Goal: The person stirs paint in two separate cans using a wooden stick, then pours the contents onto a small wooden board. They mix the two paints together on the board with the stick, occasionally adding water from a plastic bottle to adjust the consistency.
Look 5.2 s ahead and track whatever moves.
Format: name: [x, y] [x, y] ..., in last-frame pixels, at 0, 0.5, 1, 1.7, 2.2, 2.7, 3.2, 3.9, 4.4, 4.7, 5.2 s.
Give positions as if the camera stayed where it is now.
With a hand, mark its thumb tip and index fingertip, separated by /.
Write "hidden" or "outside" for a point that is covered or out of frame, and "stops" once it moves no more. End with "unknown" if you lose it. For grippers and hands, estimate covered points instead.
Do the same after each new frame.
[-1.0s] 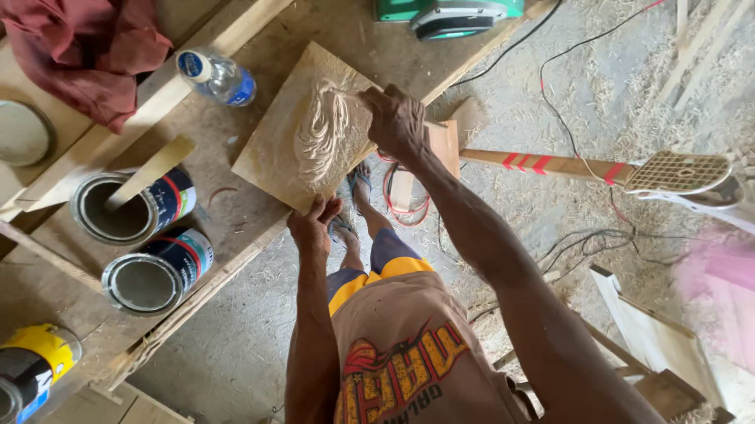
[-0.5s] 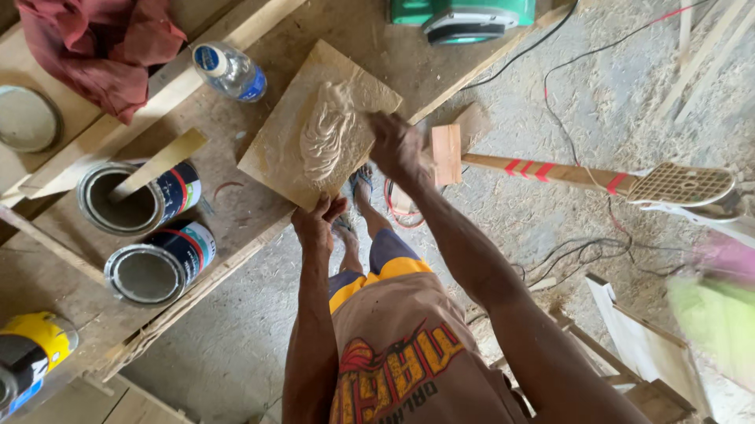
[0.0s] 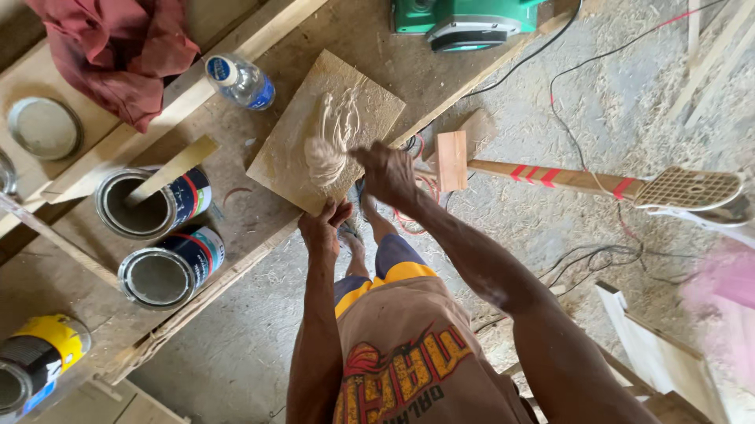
small wooden mixing stick: [344, 153] [380, 152] [337, 188] [357, 140] [351, 162] [382, 102] [394, 132] [370, 113] [330, 175] [345, 158] [340, 183]
right hand: [365, 146]/[350, 141] [400, 139]/[388, 139] [363, 196]/[349, 187] [359, 149]/[363, 134] [366, 143]/[351, 143] [389, 117]/[379, 118] [400, 137]/[391, 134] [376, 124]/[368, 124] [362, 155]/[353, 155] [370, 153]/[356, 150] [356, 173]/[344, 172]

